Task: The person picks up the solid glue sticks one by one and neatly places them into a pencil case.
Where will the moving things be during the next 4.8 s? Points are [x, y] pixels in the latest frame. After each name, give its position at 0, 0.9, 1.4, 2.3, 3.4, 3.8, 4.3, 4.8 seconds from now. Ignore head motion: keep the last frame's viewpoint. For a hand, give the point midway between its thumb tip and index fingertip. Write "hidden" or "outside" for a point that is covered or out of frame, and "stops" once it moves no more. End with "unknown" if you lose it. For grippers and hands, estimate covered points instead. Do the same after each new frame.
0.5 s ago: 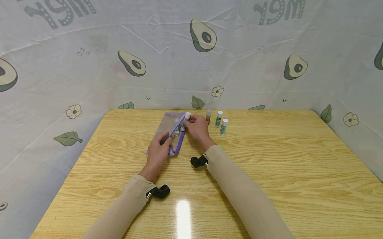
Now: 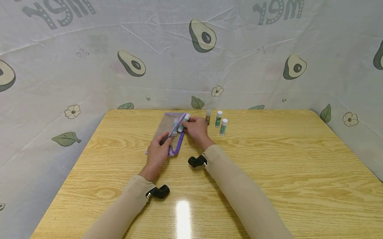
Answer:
green glue stick with white cap: [184, 123] [184, 124] [183, 125] [178, 130] stops
right hand: [187, 121] [190, 122] [191, 123] [188, 124] [196, 104] [206, 96] [218, 98] [223, 103]

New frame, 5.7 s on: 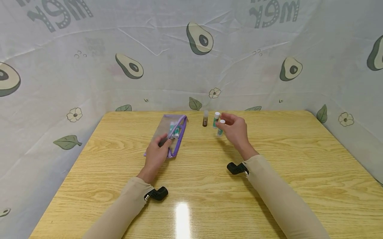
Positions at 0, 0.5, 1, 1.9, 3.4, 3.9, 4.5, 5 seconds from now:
green glue stick with white cap: [221, 128] [221, 127] [221, 127] [221, 124] [209, 116] [204, 116] [201, 114] [197, 116]
right hand: [222, 118] [223, 121] [224, 124] [224, 121] [212, 112] [207, 112] [203, 111] [200, 112]

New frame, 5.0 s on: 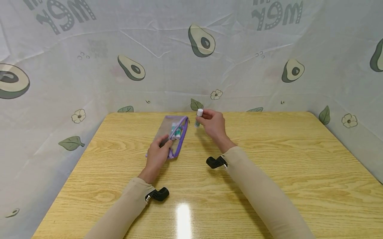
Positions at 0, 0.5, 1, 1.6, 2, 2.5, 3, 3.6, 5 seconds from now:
green glue stick with white cap: [199, 118] [196, 119] [193, 121] [189, 123] [187, 125] [185, 127] [182, 129] [180, 131] [178, 132]
right hand: [201, 114] [198, 116] [196, 117] [193, 119] [191, 121] [189, 123] [187, 125] [187, 126] [185, 128]

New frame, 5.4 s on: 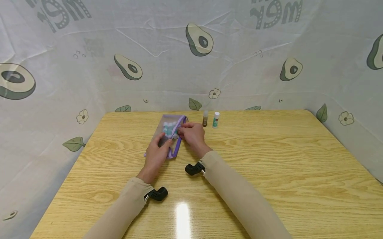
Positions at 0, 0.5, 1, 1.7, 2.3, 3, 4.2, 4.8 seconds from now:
right hand: [183, 127] [184, 128] [183, 129] [185, 126] [193, 104] [216, 96] [221, 108] [219, 116]

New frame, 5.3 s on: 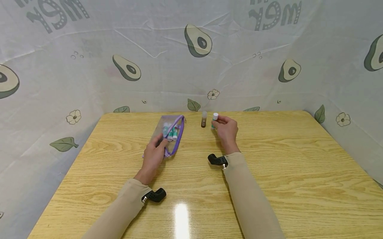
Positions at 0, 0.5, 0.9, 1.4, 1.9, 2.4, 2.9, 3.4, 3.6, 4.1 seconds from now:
green glue stick with white cap: [214, 120] [215, 120] [216, 116] [214, 109] [209, 106] [200, 108] [196, 109] [189, 113] [187, 115] [184, 121]
right hand: [218, 119] [218, 118] [218, 114] [218, 107] [212, 105] [203, 107] [199, 108] [192, 112] [191, 114] [188, 119]

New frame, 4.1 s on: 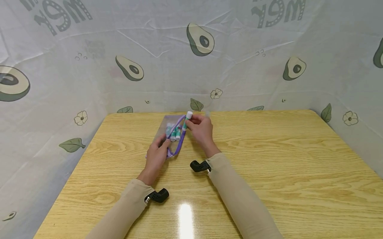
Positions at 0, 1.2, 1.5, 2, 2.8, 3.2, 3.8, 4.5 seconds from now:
green glue stick with white cap: [187, 121] [183, 127] [183, 128] [181, 130] [181, 132] [180, 134] stops
right hand: [191, 119] [187, 125] [187, 125] [184, 128] [187, 128] [186, 130] [186, 130] [188, 120]

